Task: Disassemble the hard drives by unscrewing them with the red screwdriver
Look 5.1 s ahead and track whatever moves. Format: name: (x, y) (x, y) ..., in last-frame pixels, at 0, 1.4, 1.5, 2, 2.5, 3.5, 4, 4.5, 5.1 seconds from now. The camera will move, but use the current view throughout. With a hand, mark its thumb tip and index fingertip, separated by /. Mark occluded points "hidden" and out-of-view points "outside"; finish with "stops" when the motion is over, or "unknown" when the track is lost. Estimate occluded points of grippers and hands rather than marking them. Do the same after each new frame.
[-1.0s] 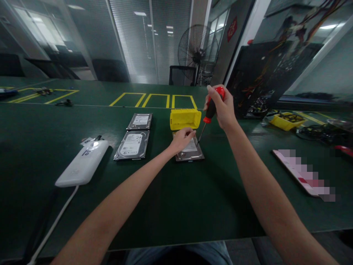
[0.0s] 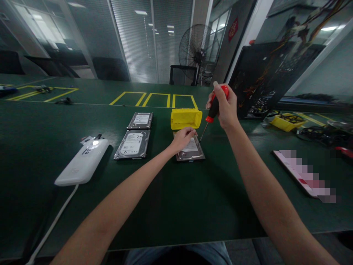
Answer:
left hand: (193, 131)/(195, 136) (201, 144)/(199, 138) (203, 150)/(200, 141) (204, 150)/(199, 145) stops
right hand: (216, 86)/(210, 93) (213, 87)/(207, 95) (215, 87)/(205, 92) (206, 95)/(207, 95) (214, 87)/(202, 91) (213, 87)/(209, 93) (212, 87)/(212, 93) (222, 82)/(209, 93) (216, 85)/(213, 93)

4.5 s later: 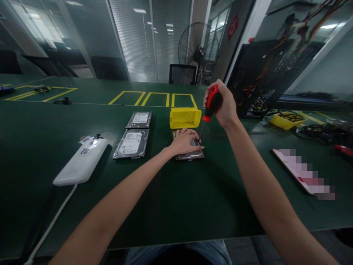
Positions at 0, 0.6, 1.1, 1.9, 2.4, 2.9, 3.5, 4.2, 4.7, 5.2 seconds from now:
right hand: (220, 80)/(208, 91) (215, 83)/(211, 91) (224, 79)/(211, 89) (220, 82)/(208, 91) (215, 83)/(212, 89) (208, 87)/(211, 93) (223, 79)/(205, 93) (222, 80)/(212, 93) (211, 86)/(211, 93) (220, 83)/(211, 87)

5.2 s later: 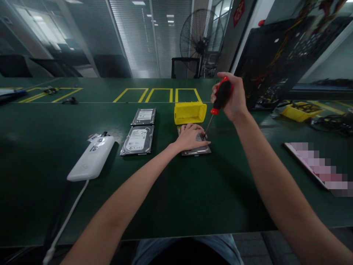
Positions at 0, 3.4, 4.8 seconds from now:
red and black screwdriver: (216, 108) hidden (195, 113)
left hand: (209, 143)/(203, 138) (169, 124)/(176, 119) (171, 128)/(176, 123)

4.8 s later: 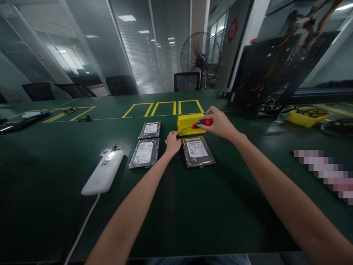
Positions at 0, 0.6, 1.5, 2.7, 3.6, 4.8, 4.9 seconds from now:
red and black screwdriver: (197, 125) (202, 120) (202, 120) (202, 121) (203, 120) (199, 137) (200, 137)
left hand: (175, 140)/(180, 134) (182, 135)/(179, 131) (181, 135)/(180, 136) (181, 136)/(180, 137) (186, 138)/(184, 139) (183, 161)/(186, 159) (184, 162)/(187, 160)
right hand: (197, 126)/(197, 121) (207, 110)/(207, 109) (207, 106)/(209, 107) (206, 107)/(207, 110) (204, 102)/(205, 101) (194, 110)/(197, 113) (194, 111)/(196, 113)

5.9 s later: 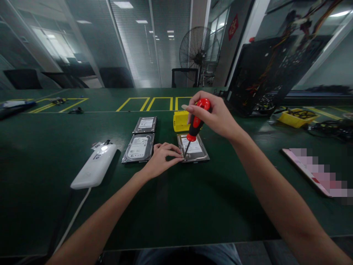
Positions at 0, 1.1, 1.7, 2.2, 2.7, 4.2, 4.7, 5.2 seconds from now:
red and black screwdriver: (192, 134) (190, 132) (184, 133) (183, 132) (185, 134) (185, 138) stops
right hand: (185, 108)/(188, 111) (183, 112)/(186, 104) (178, 115)/(177, 103) (182, 110)/(174, 95) (174, 119)/(179, 106) (179, 115)/(173, 111) (182, 114)/(169, 111) (184, 112)/(170, 118)

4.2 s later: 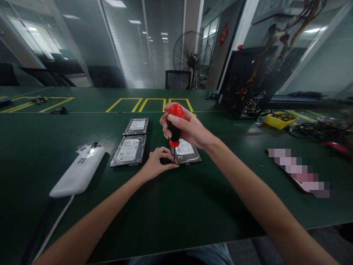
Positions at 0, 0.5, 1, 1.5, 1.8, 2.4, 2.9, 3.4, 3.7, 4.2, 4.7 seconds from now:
right hand: (168, 118)/(163, 113) (171, 116)/(158, 113) (173, 115)/(159, 120) (171, 132)/(162, 128) (172, 117)/(156, 121) (165, 123)/(164, 120) (167, 117)/(158, 117) (162, 126)/(164, 118) (164, 119)/(158, 115) (162, 121)/(167, 114) (168, 109)/(160, 111)

